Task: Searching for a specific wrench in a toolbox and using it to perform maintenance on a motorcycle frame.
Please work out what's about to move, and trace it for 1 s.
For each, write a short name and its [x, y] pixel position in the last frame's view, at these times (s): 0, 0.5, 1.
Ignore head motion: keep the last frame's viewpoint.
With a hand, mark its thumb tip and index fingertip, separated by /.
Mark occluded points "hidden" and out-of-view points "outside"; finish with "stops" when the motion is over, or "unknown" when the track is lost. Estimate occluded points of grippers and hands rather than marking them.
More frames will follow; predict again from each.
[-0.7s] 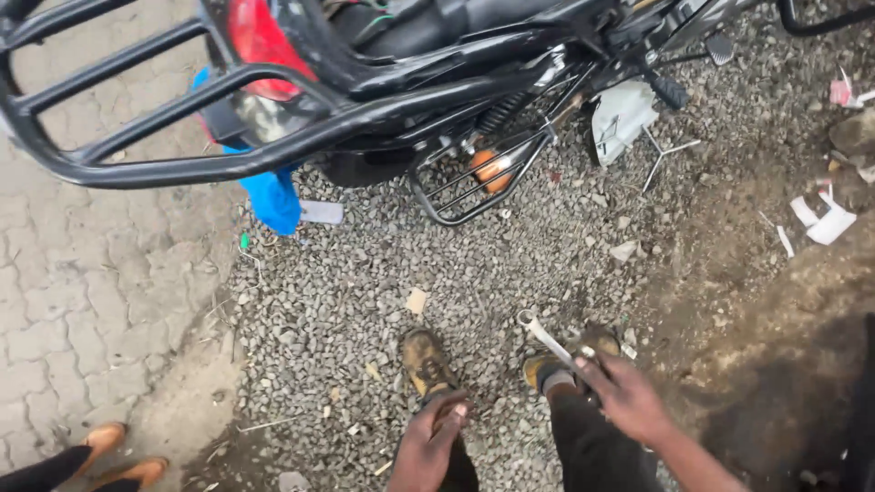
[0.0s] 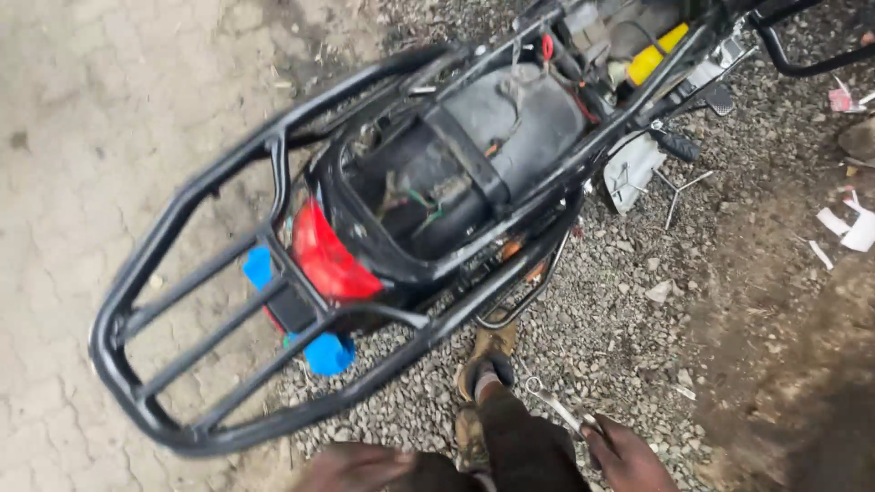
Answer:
silver combination wrench: [562, 410] [461, 373] [383, 408]
right hand: [581, 423]/[583, 427] [470, 387]/[480, 386] [382, 430]/[369, 441]

